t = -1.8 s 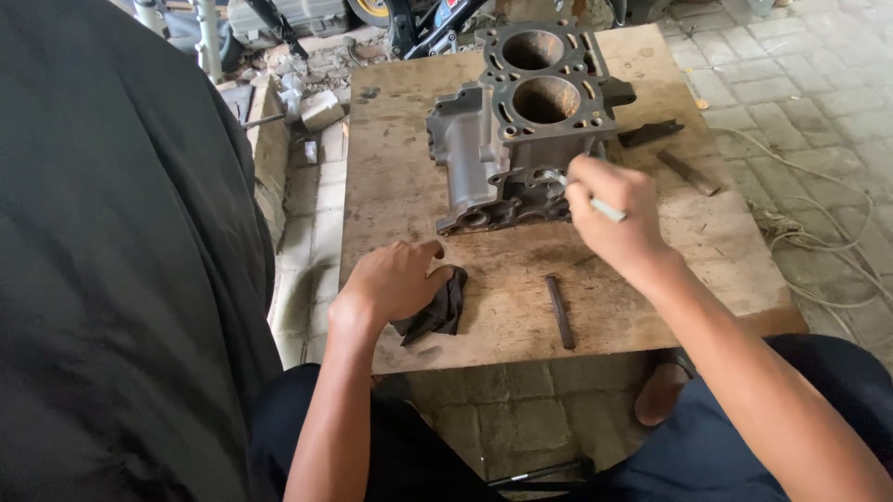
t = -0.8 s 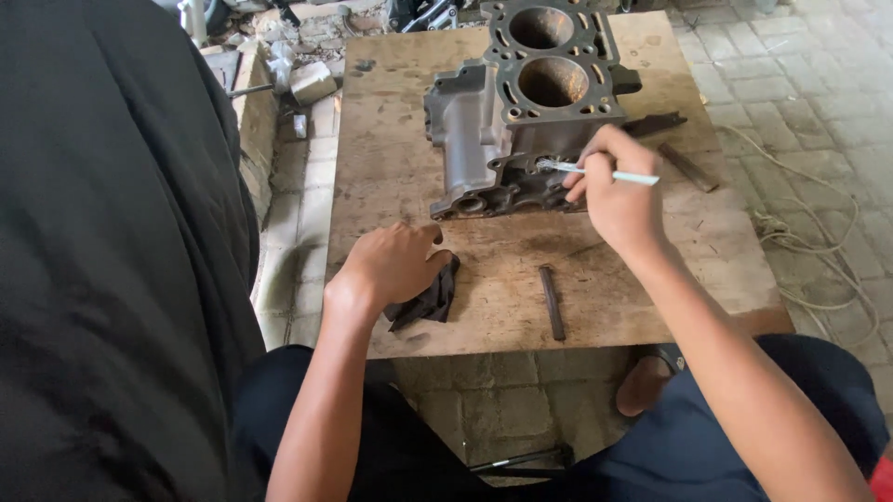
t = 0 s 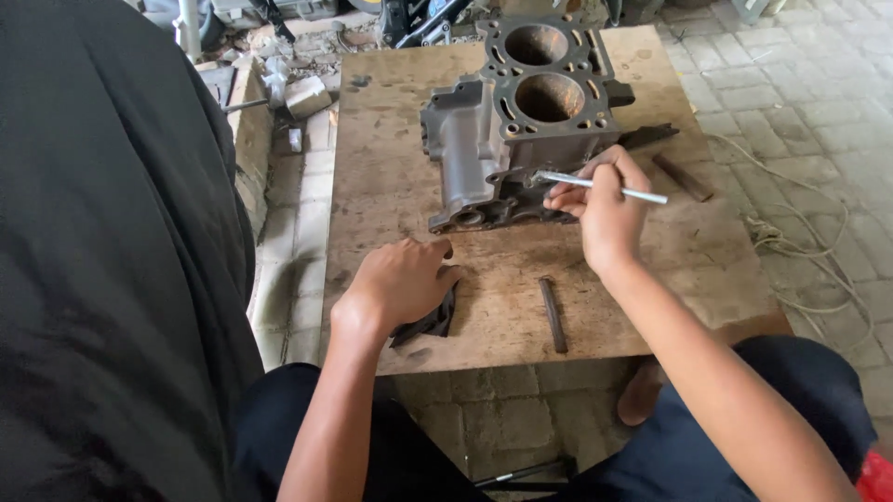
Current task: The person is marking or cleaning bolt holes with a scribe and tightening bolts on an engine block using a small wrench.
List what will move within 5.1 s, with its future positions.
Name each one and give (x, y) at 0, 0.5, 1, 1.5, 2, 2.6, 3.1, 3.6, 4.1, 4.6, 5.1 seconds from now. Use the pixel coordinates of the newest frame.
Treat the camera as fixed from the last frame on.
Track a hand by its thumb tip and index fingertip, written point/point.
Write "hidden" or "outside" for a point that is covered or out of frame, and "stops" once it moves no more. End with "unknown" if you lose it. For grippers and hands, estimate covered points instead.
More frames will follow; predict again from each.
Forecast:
small pale green toothbrush-like brush: (601, 185) (604, 185) (578, 196) (587, 195) (572, 206) (599, 195) (600, 197) (574, 196) (675, 226) (669, 260) (664, 278)
left hand: (457, 269)/(442, 262) (452, 273)/(439, 263) (443, 276)/(432, 268) (443, 267)/(433, 262) (448, 278)/(432, 272) (449, 275)/(439, 269) (449, 275)/(437, 270) (437, 280)/(427, 271) (453, 279)/(434, 275) (455, 291)/(438, 281) (455, 296)/(445, 280)
right hand: (594, 174)/(583, 177) (595, 167)/(581, 178) (573, 180)/(559, 191) (589, 188)/(587, 192) (558, 194)/(552, 201) (594, 186)/(582, 187) (608, 177)/(593, 186) (573, 184)/(548, 196) (663, 212)/(647, 212) (654, 257)/(640, 248) (643, 272)/(628, 263)

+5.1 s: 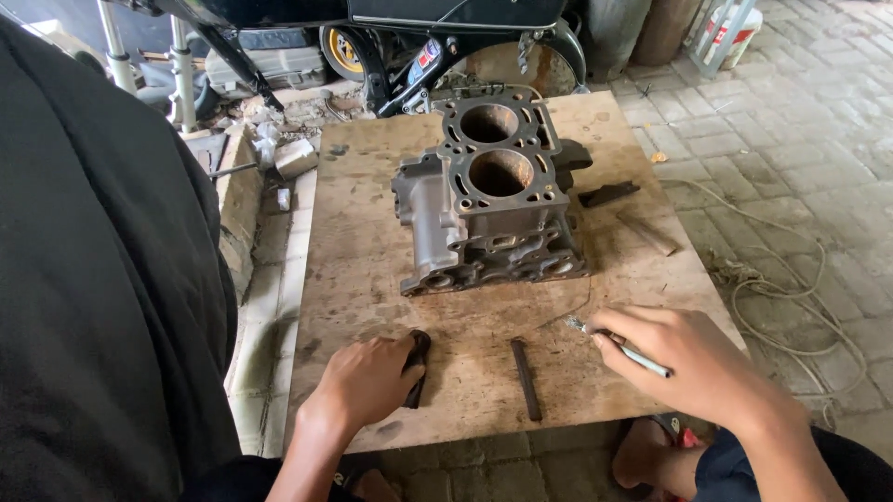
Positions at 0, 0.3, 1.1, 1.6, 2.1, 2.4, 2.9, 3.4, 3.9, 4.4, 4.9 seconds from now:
small pale green toothbrush-like brush: (621, 347) (612, 350) (586, 283) (563, 290) (572, 315) (595, 295) (613, 268) (593, 280) (601, 298) (585, 292) (594, 285)
left hand: (419, 366)/(412, 348) (412, 359)/(406, 331) (406, 373)/(403, 341) (422, 363)/(403, 340) (420, 360)/(399, 338) (429, 361)/(407, 338) (426, 365)/(410, 338) (430, 361)/(413, 336) (430, 359)/(417, 346) (432, 357)/(418, 354) (495, 331)/(484, 326)
right hand: (598, 342)/(587, 331) (592, 348)/(578, 331) (571, 256)/(562, 278) (547, 283)/(543, 278) (562, 317)/(550, 308) (580, 279)/(567, 286) (618, 251)/(593, 258) (593, 262)/(577, 269) (587, 295)/(586, 289) (577, 289)/(571, 286) (593, 280)/(588, 275)

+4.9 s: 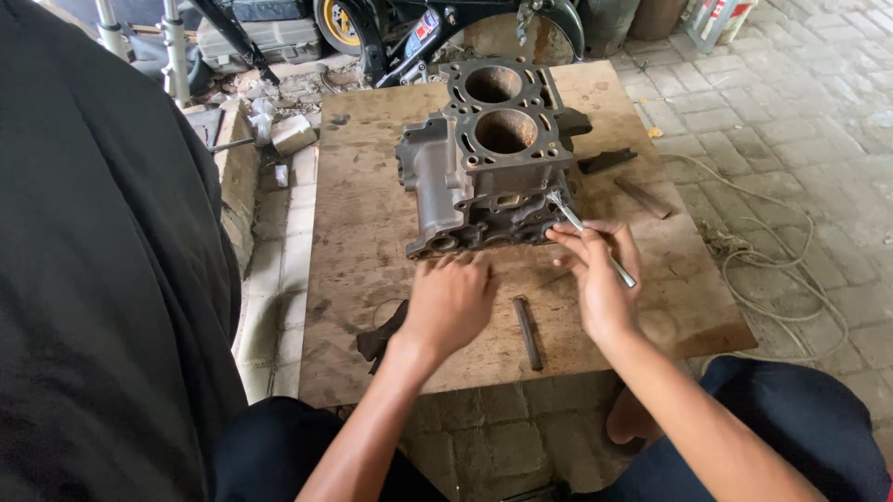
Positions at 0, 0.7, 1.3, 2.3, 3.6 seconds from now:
small pale green toothbrush-like brush: (592, 238) (579, 239) (565, 245) (537, 249) (547, 248)
left hand: (498, 286)/(487, 283) (553, 251)/(550, 304) (581, 281)/(595, 300) (517, 272)/(545, 290) (557, 300)/(543, 307)
right hand: (590, 234)/(586, 229) (574, 220)/(568, 214) (553, 236)/(559, 203) (531, 253)/(526, 264) (542, 250)/(538, 262)

